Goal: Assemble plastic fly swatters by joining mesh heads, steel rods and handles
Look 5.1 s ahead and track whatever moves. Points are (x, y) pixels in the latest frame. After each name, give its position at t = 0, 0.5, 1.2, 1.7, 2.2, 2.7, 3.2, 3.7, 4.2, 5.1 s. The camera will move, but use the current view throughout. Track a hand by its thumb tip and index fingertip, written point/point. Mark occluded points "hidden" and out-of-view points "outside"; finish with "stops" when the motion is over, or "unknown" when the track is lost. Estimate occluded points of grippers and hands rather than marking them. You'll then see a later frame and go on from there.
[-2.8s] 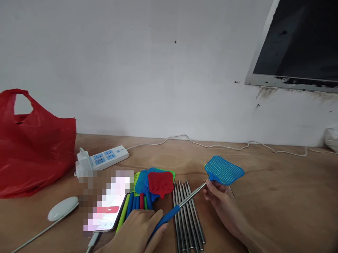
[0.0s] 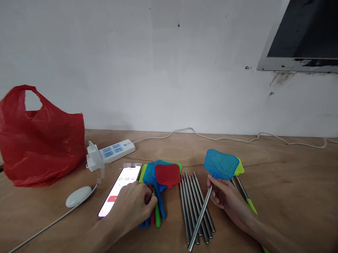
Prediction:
blue mesh swatter head: (221, 164) (207, 163) (181, 183) (175, 203) (161, 178) (172, 199) (176, 179) (159, 169) (163, 170) (167, 173)
steel telescopic rod: (200, 218) (233, 222) (242, 229) (237, 227) (226, 207) (237, 218) (231, 215) (229, 212) (229, 212) (198, 192)
red mesh swatter head: (168, 174) (168, 174) (168, 174) (168, 174) (168, 174) (168, 174) (168, 174) (177, 168) (182, 166) (182, 166)
left hand: (150, 194)/(142, 211) (159, 190)/(148, 206) (157, 185)/(164, 166) (156, 192)/(170, 184) (155, 170)/(153, 187) (167, 186)/(161, 196) (165, 184)/(168, 175) (159, 175)/(158, 168) (162, 187)/(166, 175) (166, 195)/(171, 192)
right hand: (208, 175)/(209, 187) (211, 173)/(217, 193) (204, 196)/(206, 224) (202, 210)/(209, 239) (202, 197)/(210, 213) (205, 188)/(194, 192) (205, 182)/(191, 187) (209, 175)/(199, 182) (209, 175)/(202, 188) (215, 171)/(210, 178)

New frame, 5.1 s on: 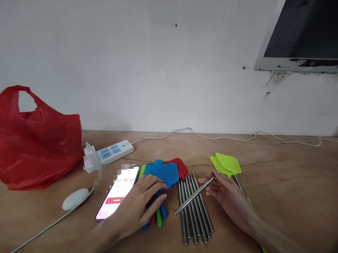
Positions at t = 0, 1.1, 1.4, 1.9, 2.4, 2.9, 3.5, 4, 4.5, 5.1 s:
steel telescopic rod: (197, 193) (188, 200) (189, 198) (185, 201) (183, 209) (182, 212) (223, 198) (210, 205) stops
left hand: (164, 196)/(170, 193) (173, 206)/(170, 215) (165, 209)/(159, 223) (154, 208)/(150, 216) (167, 215)/(161, 225) (169, 222)/(166, 228) (177, 223)/(185, 209) (182, 229)/(191, 203) (180, 225)/(190, 204) (179, 227)/(187, 219)
right hand: (213, 171)/(208, 178) (200, 200)/(207, 212) (214, 194)/(219, 207) (222, 198)/(225, 208) (202, 212)/(208, 222) (202, 204)/(211, 222) (209, 164)/(213, 172) (200, 179)/(202, 175) (203, 181)/(201, 182) (207, 179)/(210, 182)

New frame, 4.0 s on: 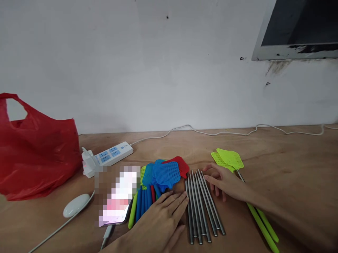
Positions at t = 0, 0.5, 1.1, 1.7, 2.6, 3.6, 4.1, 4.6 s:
steel telescopic rod: (213, 204) (210, 202) (212, 211) stops
lime green mesh swatter head: (230, 159) (230, 159) (230, 159) (212, 160) (206, 160) (219, 150) (221, 157) (233, 166)
steel telescopic rod: (241, 177) (241, 177) hidden hidden (221, 178) (208, 184) (198, 193) (196, 194)
lime green plastic handle: (267, 224) (267, 224) hidden hidden (260, 223) (197, 216) (185, 215) (174, 211)
assembled lime green fly swatter: (219, 160) (219, 160) (219, 160) (202, 162) stops
left hand: (185, 229)/(194, 203) (184, 226)/(192, 203) (183, 228)/(190, 219) (182, 229)/(189, 221) (183, 229)/(192, 221) (183, 224)/(193, 217) (186, 226)/(188, 211) (179, 211)/(183, 214)
right hand: (202, 177)/(203, 173) (205, 179)/(203, 180) (209, 177)/(212, 180) (212, 179)/(211, 180) (220, 176)/(216, 174) (213, 168)/(210, 171) (211, 176)/(205, 178) (212, 181)/(205, 180)

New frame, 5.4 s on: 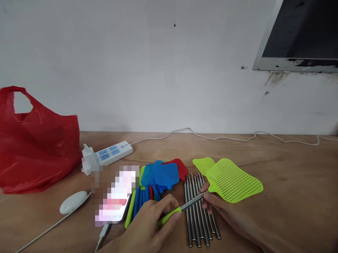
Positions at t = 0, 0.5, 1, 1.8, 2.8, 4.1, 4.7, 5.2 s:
lime green mesh swatter head: (234, 181) (232, 183) (234, 166) (244, 181) (228, 181) (240, 182) (240, 183) (231, 195)
steel telescopic rod: (192, 201) (192, 205) (193, 194) (199, 206) (190, 203) (188, 207) stops
lime green plastic handle: (168, 217) (169, 221) (166, 217) (171, 224) (159, 218) (160, 215) (160, 219) (144, 224)
left hand: (181, 212)/(177, 219) (180, 217)/(177, 227) (179, 211)/(173, 219) (185, 218)/(179, 227) (172, 215)/(168, 220) (173, 215)/(168, 224) (172, 219)/(166, 230) (157, 223)/(155, 231)
right hand: (205, 192)/(201, 191) (202, 195)/(201, 195) (211, 177)/(208, 180) (203, 195)/(202, 200) (222, 222)/(212, 206) (202, 198)/(211, 211) (198, 203)/(207, 210) (218, 191)/(213, 179)

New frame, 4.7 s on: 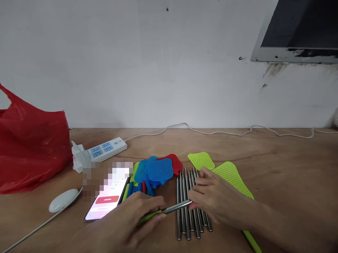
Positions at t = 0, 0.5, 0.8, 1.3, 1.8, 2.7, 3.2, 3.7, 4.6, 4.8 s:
lime green mesh swatter head: (232, 179) (222, 190) (219, 182) (219, 185) (215, 187) (212, 188) (205, 185) (218, 165) (163, 192) (166, 197)
steel telescopic rod: (179, 205) (179, 205) (173, 198) (174, 200) (173, 201) (172, 197) (166, 196) (154, 197) (156, 191) (151, 190)
lime green plastic handle: (151, 216) (135, 221) (133, 213) (144, 211) (149, 211) hidden hidden (86, 231) (136, 234) (142, 228)
left hand: (162, 215)/(156, 226) (148, 219)/(146, 227) (146, 214)/(144, 221) (156, 212)/(152, 224) (158, 211)/(156, 219) (165, 200)/(159, 215) (165, 201)/(165, 210) (160, 197)/(157, 211) (166, 189)/(164, 197) (164, 182)/(156, 194)
right hand: (189, 199)/(199, 205) (210, 186)/(205, 174) (222, 164)/(216, 167) (208, 168)/(210, 175) (202, 164)/(205, 173) (204, 168)/(201, 174) (201, 179)/(195, 178) (217, 167)/(213, 168) (195, 164)/(189, 160) (192, 174)/(188, 180)

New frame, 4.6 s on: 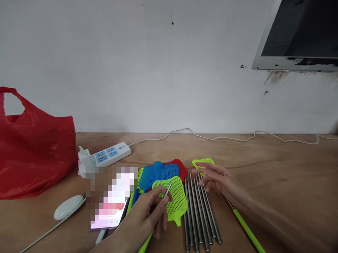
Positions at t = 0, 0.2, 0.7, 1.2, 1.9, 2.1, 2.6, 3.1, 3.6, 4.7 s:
lime green mesh swatter head: (171, 199) (174, 204) (174, 204) (174, 205) (167, 180) (166, 177) (169, 176) stops
steel telescopic rod: (163, 198) (159, 197) (163, 193) (199, 160) (203, 156) (203, 156) (209, 163) (211, 180) (207, 187) (206, 190)
lime green plastic handle: (145, 245) (151, 238) (196, 224) (210, 187) (212, 185) (212, 186) (212, 196) (197, 213) (180, 213) (178, 208)
left hand: (174, 196)/(171, 205) (172, 189)/(163, 201) (170, 186)/(169, 188) (176, 239)/(179, 192) (165, 196)/(171, 177) (159, 189)/(170, 178) (168, 219)/(164, 223) (165, 224)/(165, 228) (174, 225)/(173, 224) (177, 206)/(164, 225)
right hand: (202, 170)/(195, 166) (199, 180)/(195, 187) (188, 220)/(186, 237) (204, 178)/(198, 180) (207, 175)/(202, 178) (206, 176)/(202, 179) (208, 176)/(203, 179) (208, 177)/(204, 185) (208, 183)/(204, 188) (209, 186)/(205, 188)

